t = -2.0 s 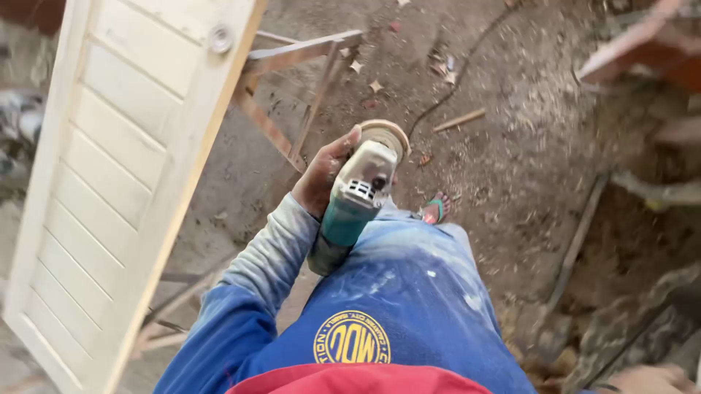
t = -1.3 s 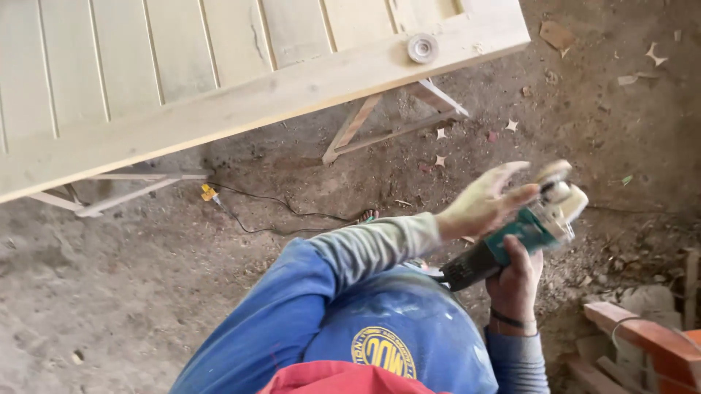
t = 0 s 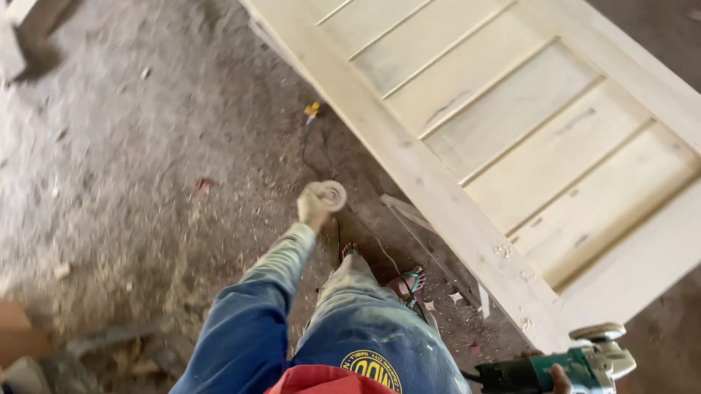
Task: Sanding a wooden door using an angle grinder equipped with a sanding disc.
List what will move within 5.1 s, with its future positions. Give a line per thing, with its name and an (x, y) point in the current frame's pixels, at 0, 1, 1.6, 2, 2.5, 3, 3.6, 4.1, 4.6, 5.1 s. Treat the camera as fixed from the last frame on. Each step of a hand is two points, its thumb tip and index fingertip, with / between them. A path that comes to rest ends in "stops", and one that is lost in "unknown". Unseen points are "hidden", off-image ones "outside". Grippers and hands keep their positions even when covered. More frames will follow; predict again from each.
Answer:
teal angle grinder: hidden (402, 191) (340, 191) (259, 185) (326, 97) (348, 34) (358, 20) outside outside outside
round worn sanding disc: (332, 196) (217, 370) (234, 357) (234, 357) (234, 357) hidden hidden hidden hidden hidden
black power cord: (383, 252) (383, 252) (383, 252) (383, 252) (383, 252) (346, 163) (315, 167) (297, 148) (277, 99) (292, 61)
left hand: (333, 195)/(340, 196) (174, 391)/(172, 392) (211, 388)/(220, 387) (257, 255)/(260, 227) (304, 167)/(322, 142) (298, 118)/(309, 107) (229, 119)/(232, 117) (213, 95)/(216, 103) (230, 23)/(226, 22) outside

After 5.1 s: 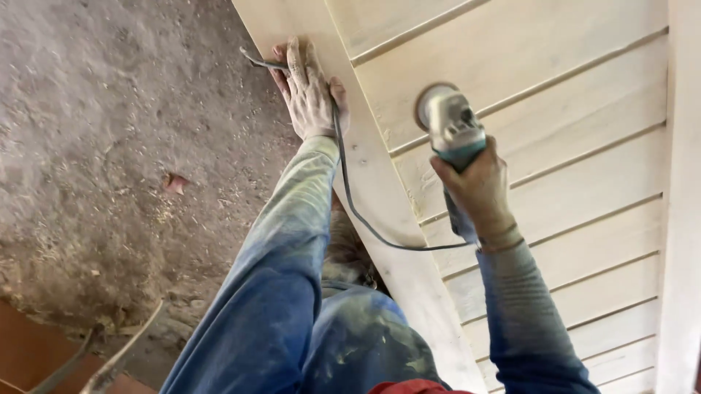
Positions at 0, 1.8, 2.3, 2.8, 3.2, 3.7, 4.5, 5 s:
teal angle grinder: (458, 142) (411, 124) (426, 165) (473, 151) (556, 118) (479, 113) (557, 87) (446, 104)
black power cord: (356, 213) hidden hidden hidden (380, 192) (376, 198) (390, 186) (371, 200)
right hand: (436, 158)/(472, 138) (391, 141)/(427, 116) (410, 182)/(443, 162) (454, 167)/(487, 148) (528, 125)/(559, 113) (465, 125)/(497, 107) (537, 81)/(559, 69) (435, 120)/(469, 100)

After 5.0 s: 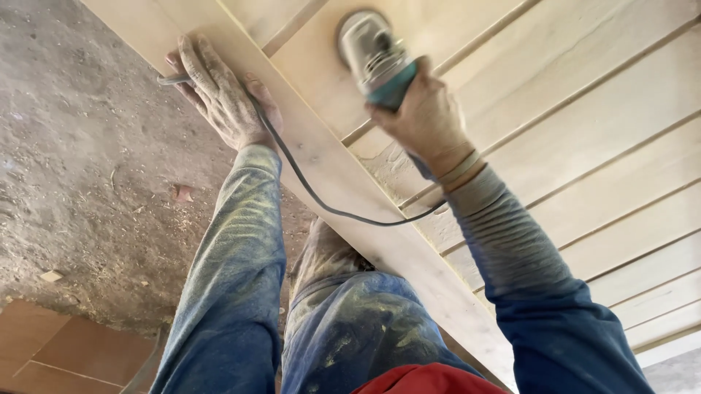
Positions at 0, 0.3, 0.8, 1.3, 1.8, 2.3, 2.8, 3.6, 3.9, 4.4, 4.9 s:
teal angle grinder: (386, 79) (393, 115) (500, 25) (344, 70) (534, 17) (409, 25) (324, 78) (392, 153) (437, 130) (577, 29) (365, 43)
black power cord: (326, 208) (332, 207) (346, 195) (320, 205) (351, 176) (324, 200) (319, 200) (320, 193) (334, 186) (372, 170) (380, 215)
left hand: (249, 70)/(198, 35) (251, 70)/(199, 33) (252, 69)/(196, 35) (251, 75)/(196, 35) (249, 69)/(198, 33) (252, 74)/(188, 34) (254, 78)/(203, 48) (249, 75)/(208, 52) (250, 72)/(200, 47) (251, 70)/(196, 28) (341, 187)/(331, 135)
right hand: (376, 103)/(413, 68) (395, 139)/(426, 100) (465, 48)/(509, 17) (347, 101)/(378, 56) outside (390, 49)/(422, 10) (316, 107)/(346, 66) (390, 179)/(414, 146) (428, 157)/(456, 124) (536, 47)/(578, 23) (380, 73)/(411, 30)

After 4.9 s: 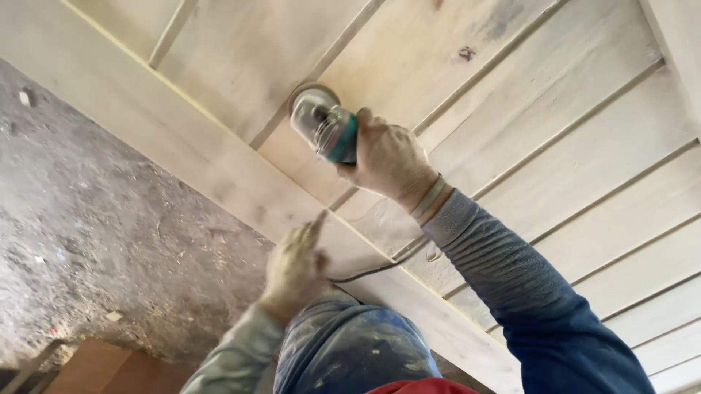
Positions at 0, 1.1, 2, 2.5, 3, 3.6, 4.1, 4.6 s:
teal angle grinder: (332, 131) outside (508, 68) (402, 126) (569, 53) (416, 67) outside (519, 14)
left hand: (330, 249)/(316, 204) (601, 22)/outside (546, 149)/(500, 103) (482, 184)/(458, 162) (598, 90)/(553, 21) (486, 142)/(452, 115) (540, 88)/(507, 55) (574, 41)/outside
right hand: (349, 153)/(370, 116) outside (480, 94)/(527, 73) (413, 161)/(440, 122) outside (414, 95)/(452, 59) (468, 25)/outside outside

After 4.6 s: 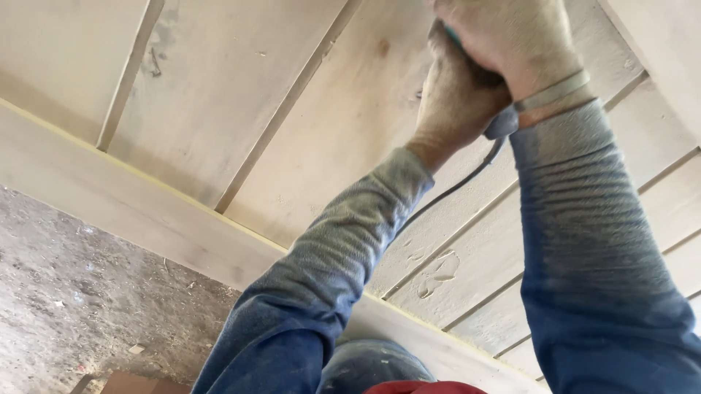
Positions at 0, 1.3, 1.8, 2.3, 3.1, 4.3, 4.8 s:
teal angle grinder: (471, 55) (499, 64) (537, 67) (464, 112) (507, 99) (469, 211) (389, 250)
left hand: (533, 80)/(460, 23) (554, 84)/(481, 22) (589, 128)/(520, 58) (513, 200)/(469, 156) (550, 144)/(484, 69) (508, 277)/(472, 242) (454, 312)/(396, 268)

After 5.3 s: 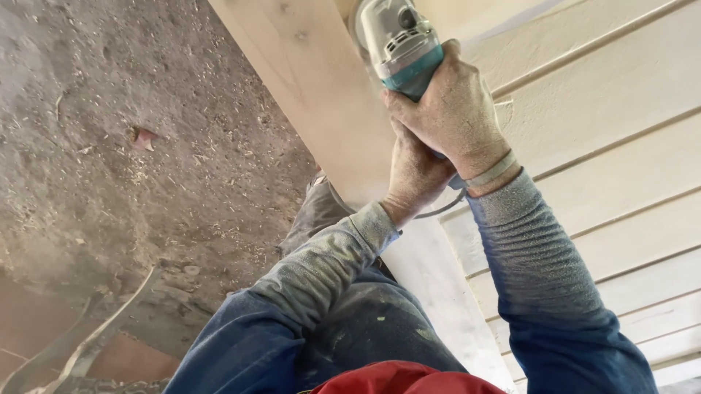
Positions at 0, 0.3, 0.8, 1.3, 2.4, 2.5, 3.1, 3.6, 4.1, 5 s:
teal angle grinder: (409, 60) (430, 110) (459, 157) (574, 103) (441, 102) (430, 109) (648, 38) (423, 85) (530, 86) (417, 64)
left hand: (478, 149)/(424, 105) (486, 193)/(450, 149) (511, 229)/(495, 198) (604, 198)/(567, 143) (501, 182)/(487, 171) (495, 185)/(476, 166) (629, 143)/(594, 100) (493, 163)/(481, 150) (561, 174)/(552, 167) (490, 149)/(475, 134)
right hand: (390, 97)/(437, 62) (407, 142)/(451, 112) (445, 185)/(486, 155) (541, 128)/(592, 107) (445, 135)/(483, 104) (438, 146)/(476, 112) (599, 60)/(648, 38) (433, 117)/(473, 80) (513, 120)/(563, 89) (429, 97)/(468, 57)

